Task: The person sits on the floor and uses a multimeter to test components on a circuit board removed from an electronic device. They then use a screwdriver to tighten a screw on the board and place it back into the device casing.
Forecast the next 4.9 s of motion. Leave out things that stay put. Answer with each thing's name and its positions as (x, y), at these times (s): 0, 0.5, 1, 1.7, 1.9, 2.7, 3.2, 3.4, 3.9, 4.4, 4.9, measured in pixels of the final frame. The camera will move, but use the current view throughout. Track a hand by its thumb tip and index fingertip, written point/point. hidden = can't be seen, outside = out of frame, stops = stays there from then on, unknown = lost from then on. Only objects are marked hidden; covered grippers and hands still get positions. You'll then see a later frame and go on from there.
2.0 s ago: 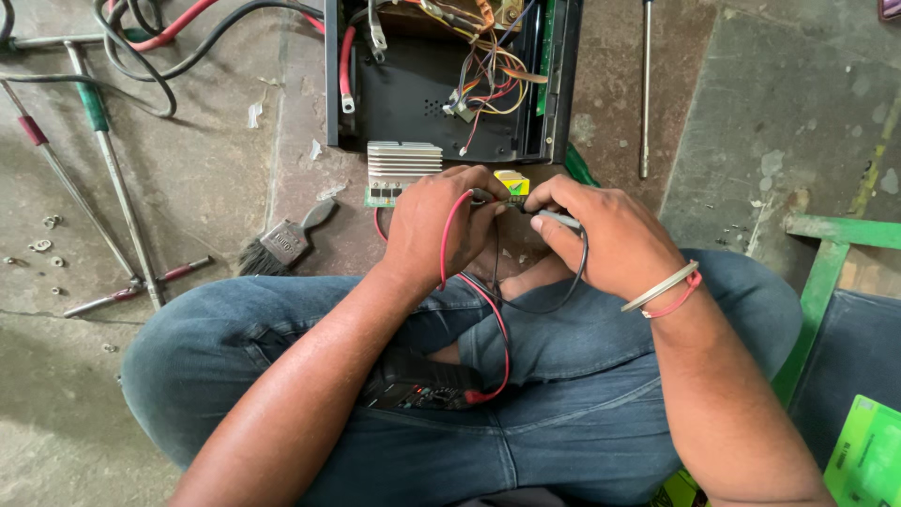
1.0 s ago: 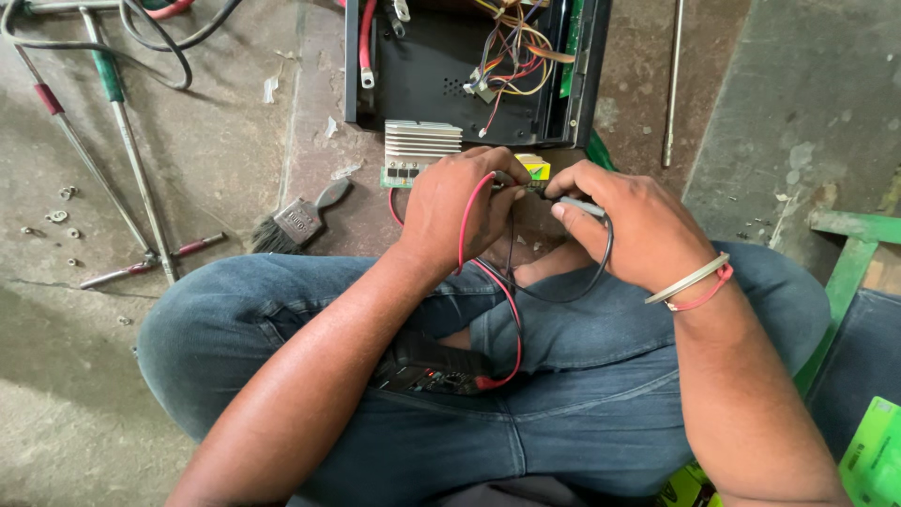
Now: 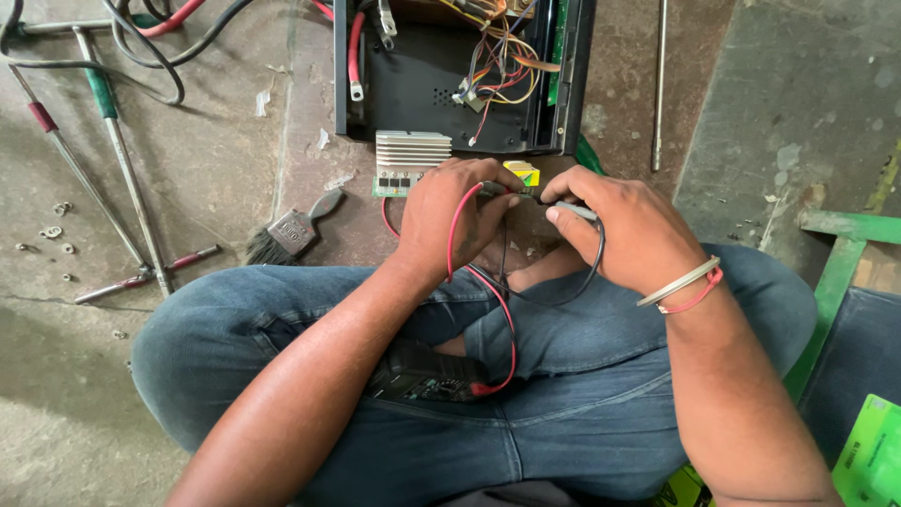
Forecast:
green circuit board with heat sinks: (438, 163) (438, 163) (438, 163) (438, 163) (438, 163) (462, 170) (455, 152) (455, 154) (477, 173) (480, 124) (435, 205)
red multimeter probe: (494, 189) (492, 188) (492, 186) (488, 182) (476, 177) (431, 172) (402, 146) (413, 141) (407, 166) (361, 175) hidden
black multimeter probe: (570, 208) (570, 208) (571, 207) (584, 193) (618, 158) (530, 180) hidden hidden hidden hidden (644, 342)
left hand: (516, 203)/(510, 186) (517, 202)/(513, 186) (516, 201)/(511, 184) (517, 196)/(513, 179) (505, 187)/(508, 172) (437, 187)/(451, 169) (431, 212)/(411, 123) (418, 199)/(416, 127) (452, 224)/(439, 144) (466, 241)/(424, 109) (446, 312)/(467, 155)
right hand: (553, 214)/(552, 194) (551, 214)/(550, 194) (550, 215)/(552, 193) (558, 201)/(559, 184) (595, 140)/(593, 186) (517, 204)/(520, 156) (521, 186)/(523, 142) (512, 193)/(520, 144) (554, 226)/(575, 161) (682, 203)/(639, 173) (575, 376)/(659, 198)

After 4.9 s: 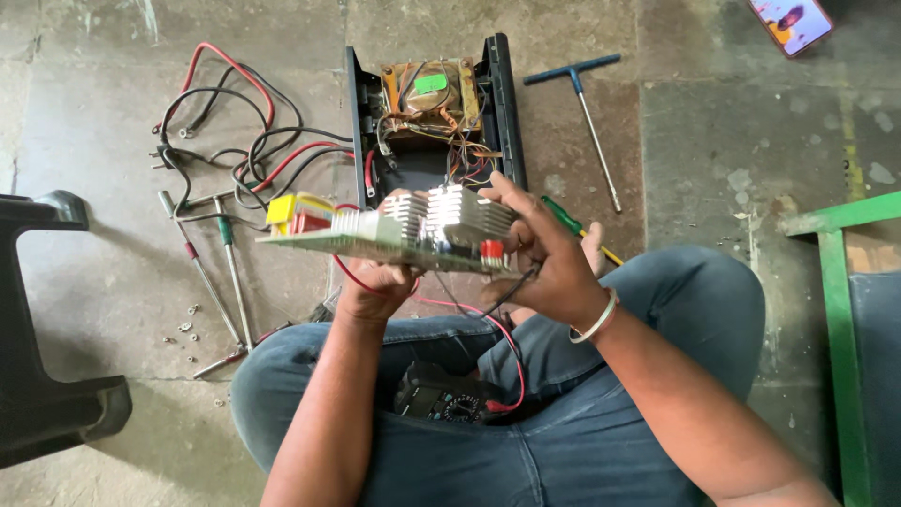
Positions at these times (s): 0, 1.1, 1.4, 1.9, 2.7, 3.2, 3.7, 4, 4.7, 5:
green circuit board with heat sinks: (401, 232) (417, 246) (437, 206) (442, 210) (447, 212) (450, 211) (452, 211) (458, 220) (439, 235) (445, 210)
red multimeter probe: hidden hidden (382, 236) (366, 252) (369, 249) (369, 248) (374, 252) (381, 268) (380, 277) (431, 308)
black multimeter probe: (531, 273) (542, 275) (556, 253) (545, 235) (544, 232) (542, 234) (527, 233) (531, 227) hidden hidden
left hand: (404, 282)/(412, 199) (422, 244)/(437, 214) (415, 249)/(426, 194) (330, 203)/(384, 189) (339, 203)/(391, 197) (341, 201)/(388, 201) (360, 206)/(391, 204) (373, 232)/(394, 227) (337, 243)/(381, 246) (441, 284)/(475, 272)
right hand: (487, 303)/(503, 182) (479, 295)/(494, 206) (489, 263)/(521, 186) (482, 254)/(511, 181) (491, 255)/(510, 179) (490, 255)/(511, 181) (500, 250)/(512, 182) (503, 253)/(509, 186) (484, 259)/(486, 200) (494, 247)/(515, 176)

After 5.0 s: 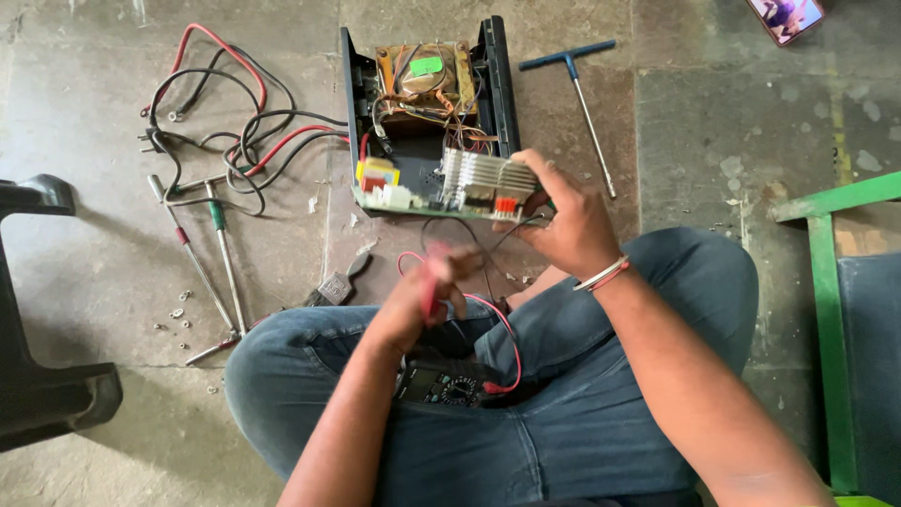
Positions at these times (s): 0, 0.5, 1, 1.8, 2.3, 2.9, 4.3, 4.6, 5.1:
green circuit board with heat sinks: (445, 190) (443, 231) (441, 226) (436, 233) stops
red multimeter probe: (431, 289) (420, 343) (425, 338) (426, 328) (426, 324) (425, 324) (424, 320) (421, 319) (373, 298)
left hand: (442, 263)/(473, 255) (454, 364)/(426, 375) (456, 353)/(443, 365) (452, 343)/(450, 341) (451, 341)/(448, 337) (450, 338)/(449, 328) (445, 337)/(443, 325) (442, 334)/(439, 317) (371, 309)/(388, 281)
right hand: (495, 227)/(517, 156) (503, 236)/(487, 181) (488, 238)/(484, 186) (488, 246)/(480, 195) (491, 251)/(481, 196) (489, 257)/(483, 202) (486, 254)/(480, 197) (491, 261)/(483, 203) (484, 264)/(495, 205)

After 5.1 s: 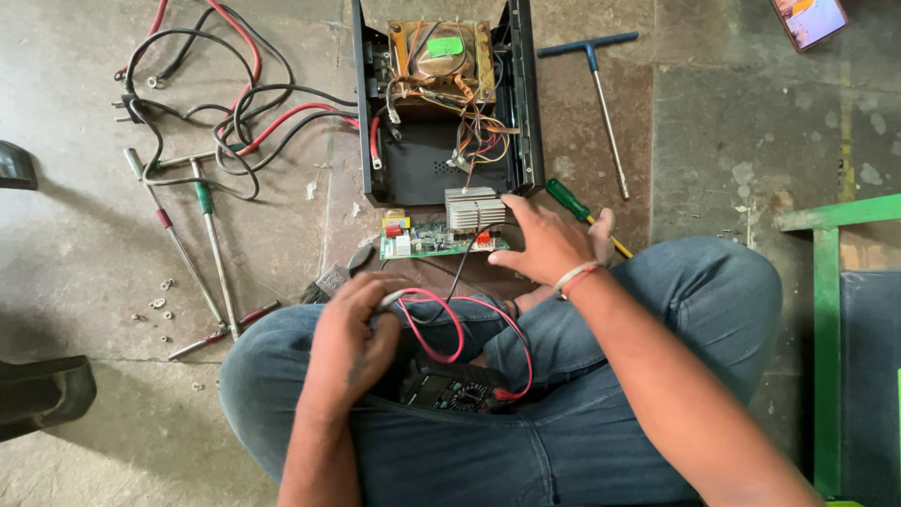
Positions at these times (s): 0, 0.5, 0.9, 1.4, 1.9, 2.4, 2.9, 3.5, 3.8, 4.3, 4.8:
red multimeter probe: (389, 300) (240, 261) (332, 222) (384, 233) (396, 223) (389, 224) (463, 253) stops
black multimeter probe: hidden (577, 208) (579, 184) (559, 201) (537, 191) (541, 205) (507, 224) (484, 251) (481, 252) (490, 246) (500, 240)
left hand: (385, 312)/(405, 282) (265, 244)/(253, 218) (354, 207)/(372, 192) (408, 237)/(408, 220) (417, 226)/(419, 222) (387, 232)/(404, 218) (466, 269)/(472, 228) (456, 256)/(462, 242) (464, 257)/(467, 243) (461, 251)/(462, 242) (467, 264)/(464, 245)
right hand: (496, 260)/(510, 198) (564, 190)/(544, 168) (568, 185)/(570, 129) (531, 205)/(523, 195) (513, 193)/(505, 205) (523, 204)/(515, 202) (505, 237)/(499, 218) (492, 243)/(491, 239) (491, 244)/(492, 242) (489, 254)/(489, 241) (498, 251)/(497, 228)

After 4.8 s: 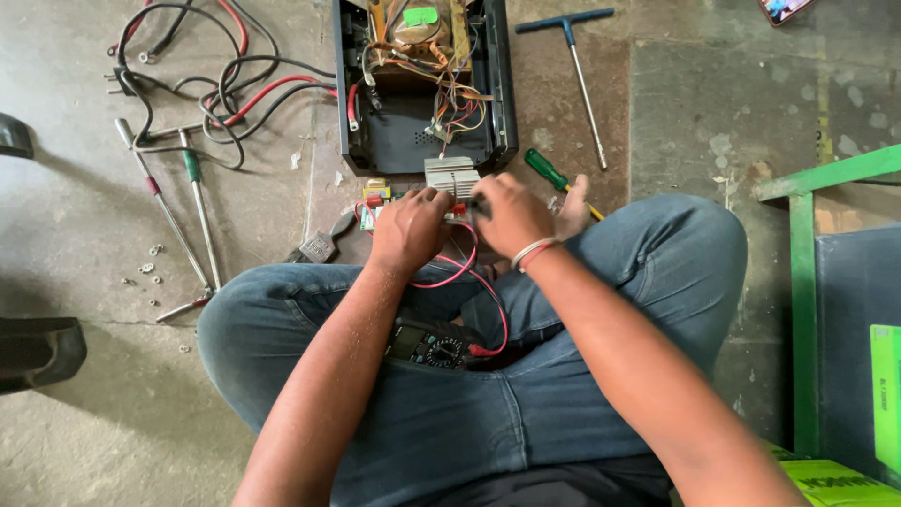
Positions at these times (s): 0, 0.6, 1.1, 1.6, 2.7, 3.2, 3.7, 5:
green circuit board with heat sinks: (425, 187) (431, 192) (431, 194) (460, 147) (499, 127) (453, 171) (394, 162) (386, 160)
red multimeter probe: (449, 218) (448, 220) (392, 233) (367, 264) (367, 264) hidden hidden hidden
black multimeter probe: (480, 206) (474, 182) (467, 195) (527, 171) (572, 181) (586, 202) (534, 173) hidden
left hand: (448, 228)/(445, 209) (451, 229)/(438, 217) (422, 217)/(410, 201) (370, 233)/(307, 169) (468, 280)/(475, 242) (288, 222)/(392, 176) (355, 223)/(361, 174) (401, 215)/(394, 177)
right hand: (478, 217)/(477, 195) (447, 203)/(476, 179) (457, 205)/(458, 179) (502, 170)/(490, 131) (536, 176)/(535, 125) (521, 206)/(526, 155) (531, 192)/(527, 167) (444, 143)/(459, 127)

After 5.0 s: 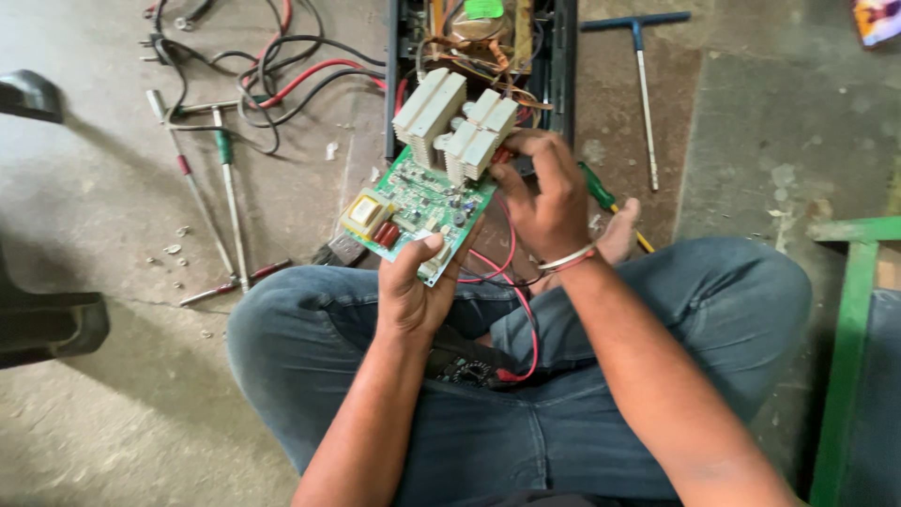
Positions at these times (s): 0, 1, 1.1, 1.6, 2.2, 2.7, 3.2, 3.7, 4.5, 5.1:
left hand: (436, 240)/(430, 190) (446, 235)/(429, 189) (446, 234)/(429, 190) (434, 240)/(414, 196) (437, 239)/(418, 201) (433, 239)/(413, 199) (448, 236)/(428, 200) (452, 240)/(435, 203) (404, 232)/(422, 191) (370, 241)/(398, 199)
right hand: (494, 164)/(514, 146) (491, 157)/(504, 147) (491, 156)/(502, 147) (476, 164)/(491, 142) (479, 168)/(491, 149) (471, 164)/(486, 146) (481, 161)/(489, 149) (482, 155)/(487, 142) (528, 133)/(497, 102) (478, 182)/(483, 110)

